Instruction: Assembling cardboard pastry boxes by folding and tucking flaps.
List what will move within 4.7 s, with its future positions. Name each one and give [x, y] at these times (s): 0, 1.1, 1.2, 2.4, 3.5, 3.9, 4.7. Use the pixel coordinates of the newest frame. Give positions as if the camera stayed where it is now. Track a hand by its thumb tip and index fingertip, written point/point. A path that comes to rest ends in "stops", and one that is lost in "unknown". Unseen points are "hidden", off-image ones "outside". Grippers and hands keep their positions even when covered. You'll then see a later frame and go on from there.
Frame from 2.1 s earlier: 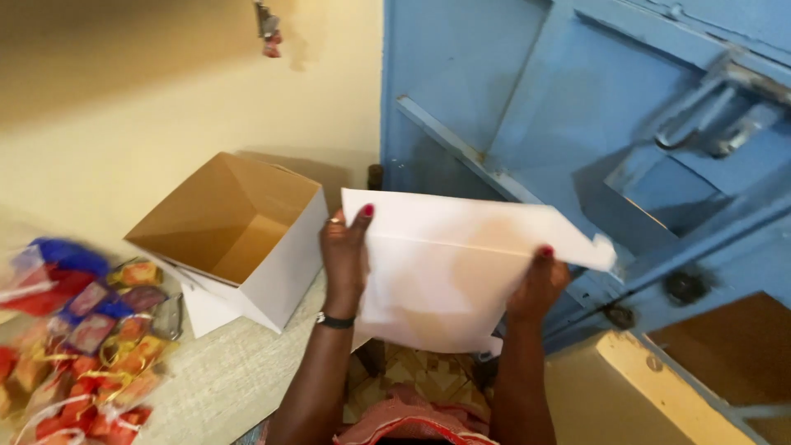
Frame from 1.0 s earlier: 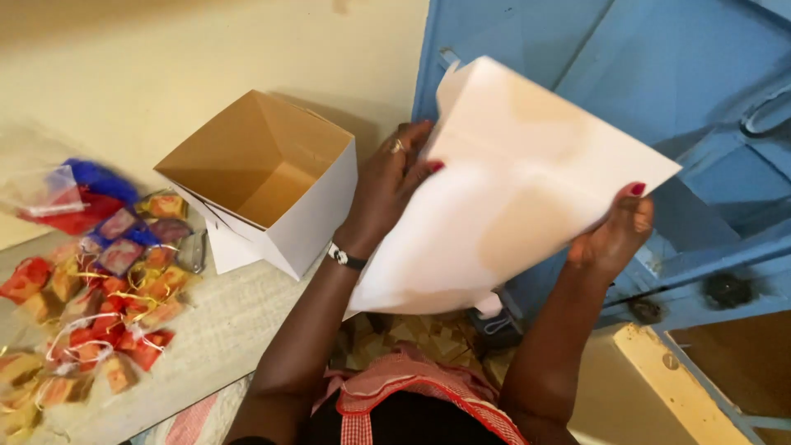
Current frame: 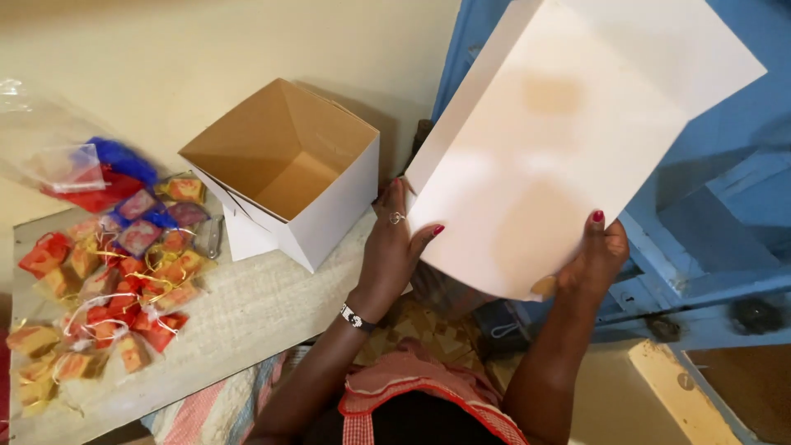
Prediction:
white cardboard box lid with flaps: [556, 142] [478, 102] [486, 110] [554, 192] hidden hidden [270, 191]
white cardboard box base with brown interior: [287, 171] [287, 171] [287, 171] [287, 171] [245, 183] [280, 175] [77, 318]
left hand: [441, 227]/[398, 181] [409, 204]/[398, 178] [412, 208]/[399, 182] [415, 161]/[440, 170] [268, 164]/[308, 161] [207, 147]/[212, 151] [180, 221]/[201, 212]
right hand: [601, 208]/[596, 209] [536, 227]/[584, 207] [534, 225]/[585, 206] [650, 228]/[700, 198] unknown

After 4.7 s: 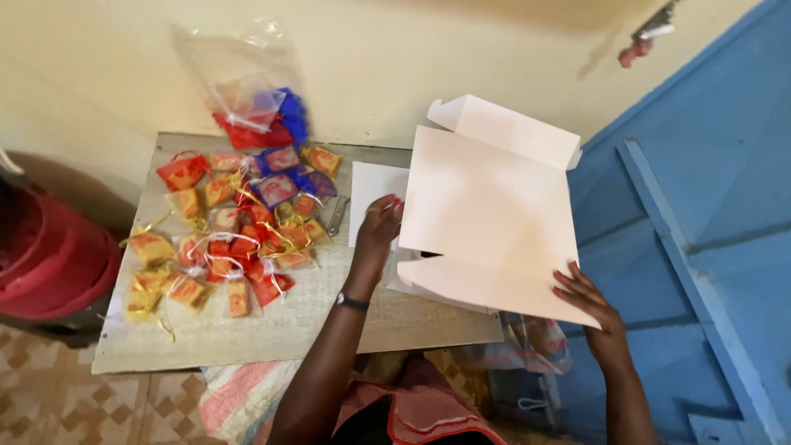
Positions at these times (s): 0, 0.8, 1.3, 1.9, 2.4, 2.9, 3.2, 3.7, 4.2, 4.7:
white cardboard box lid with flaps: [491, 213] [477, 205] [476, 211] [484, 212] [532, 214] [502, 220] [491, 223] [500, 222] [502, 226] [486, 214]
left hand: [396, 205]/[395, 198] [408, 210]/[391, 188] [405, 223]/[390, 199] [429, 238]/[404, 202] [474, 328]/[479, 304] [367, 231]/[381, 218] [418, 180]/[418, 168] [455, 237]/[436, 200] [438, 225]/[424, 199] [423, 225]/[434, 197]
right hand: [585, 324]/[553, 291] [544, 314]/[535, 288] [531, 333]/[530, 293] [574, 355]/[556, 347] [594, 297]/[611, 283] [579, 237]/[586, 230] [567, 236]/[566, 233] [572, 234]/[567, 232] [580, 239]/[577, 237] [536, 218]/[567, 208]

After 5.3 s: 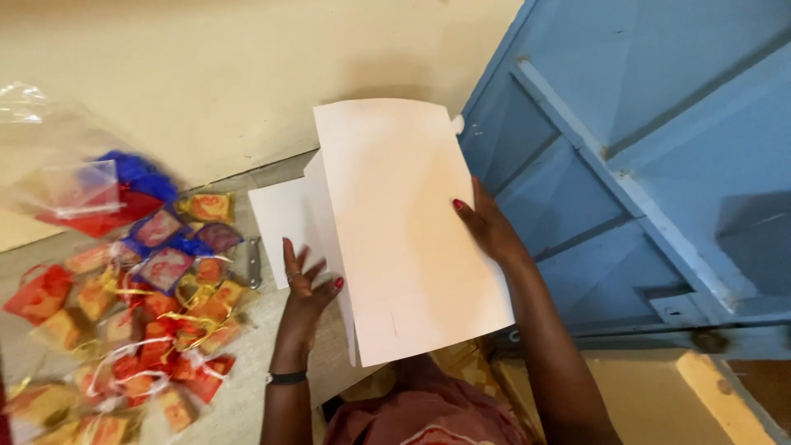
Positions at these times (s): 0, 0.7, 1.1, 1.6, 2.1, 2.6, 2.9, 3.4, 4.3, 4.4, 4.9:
white cardboard box lid with flaps: [414, 229] [412, 219] [376, 221] [371, 246] [372, 221] [366, 242] [376, 233] [397, 235] [403, 221] [399, 213] [421, 181]
left hand: [344, 280]/[284, 241] [363, 253]/[337, 224] [302, 232]/[301, 205] [344, 230]/[281, 195] [318, 216]/[298, 178] [297, 250]/[292, 221] [306, 258]/[298, 238] [279, 244]/[279, 238] [354, 328]/[338, 317] [357, 327]/[340, 313] [415, 350]/[389, 341]
right hand: [451, 200]/[472, 177] [456, 201]/[475, 174] [443, 217]/[442, 203] [399, 264]/[403, 224] [411, 249]/[412, 215] [419, 239]/[421, 214] [444, 222]/[453, 194] [493, 216]/[499, 198] [504, 261]/[497, 255] [508, 256]/[501, 251] [500, 182]/[490, 172]

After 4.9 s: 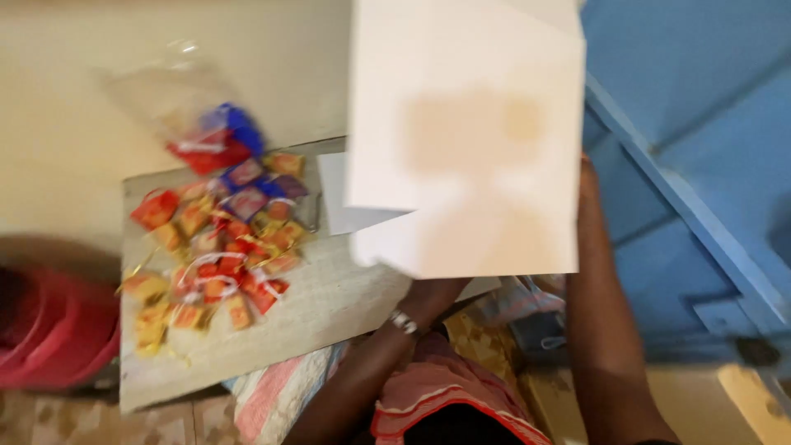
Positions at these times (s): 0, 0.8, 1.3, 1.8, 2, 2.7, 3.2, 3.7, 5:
white cardboard box lid with flaps: [467, 130] [438, 179] [435, 175] [426, 173] [410, 175] [375, 186] [390, 173] [410, 168] [412, 163]
left hand: [446, 264]/[424, 256] [385, 244]/[361, 223] [385, 262]/[384, 252] [381, 246]/[381, 236] [387, 262]/[377, 235] [404, 272]/[352, 245] [372, 258]/[366, 241] [372, 233]/[366, 222] [377, 239]/[380, 233]
right hand: [539, 145]/[531, 139] [528, 141]/[531, 138] [508, 145]/[523, 114] [458, 240]/[453, 182] [453, 241]/[447, 183] [439, 256]/[432, 197] [446, 253]/[440, 189] [440, 239]/[448, 185] [436, 231]/[450, 187]

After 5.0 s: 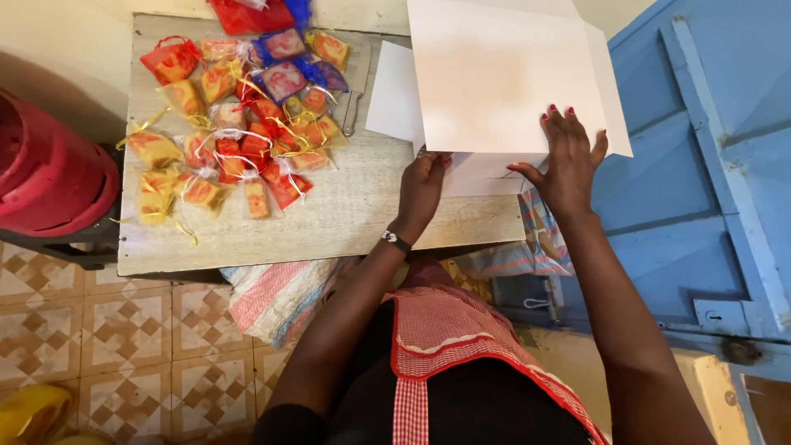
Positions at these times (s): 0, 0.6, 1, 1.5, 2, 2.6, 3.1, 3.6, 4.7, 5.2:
white cardboard box lid with flaps: [513, 77] [521, 82] [529, 83] [544, 84] [566, 85] [604, 77] [611, 74] [629, 66] [609, 68] [598, 64]
left hand: [443, 156]/[446, 151] [453, 140]/[423, 105] [466, 130]/[459, 119] [510, 133]/[464, 91] [526, 143]/[520, 106] [553, 167]/[548, 101] [522, 179]/[554, 105] [557, 152]/[587, 64] [519, 160]/[541, 87] [517, 159]/[508, 73]
right hand: [510, 164]/[544, 118] [509, 165]/[542, 118] [510, 164]/[543, 117] [526, 176]/[561, 115] [583, 167]/[615, 124] [611, 176]/[636, 127] [630, 168]/[651, 115] [622, 139]/[670, 78] [637, 138]/[657, 81] [649, 150]/[671, 70]

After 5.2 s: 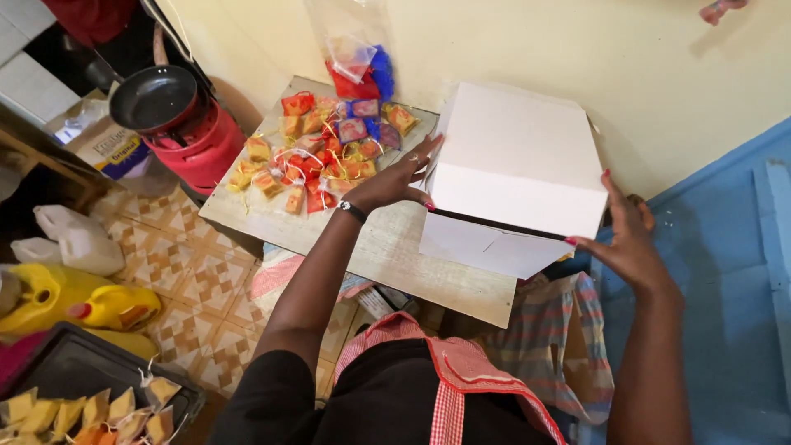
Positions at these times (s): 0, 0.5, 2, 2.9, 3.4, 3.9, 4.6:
white cardboard box lid with flaps: [519, 146] [515, 138] [530, 129] [534, 133] [526, 122] [512, 133] [527, 137]
left hand: [436, 207]/[442, 137] [435, 204]/[427, 128] [444, 214]/[441, 138] [452, 190]/[436, 120] [435, 200]/[430, 132] [421, 203]/[428, 146] [486, 149]/[446, 134]
right hand: [570, 241]/[607, 172] [571, 234]/[599, 179] [566, 230]/[614, 188] [582, 225]/[630, 194] [580, 219]/[624, 189] [563, 227]/[602, 199] [561, 225]/[600, 195]

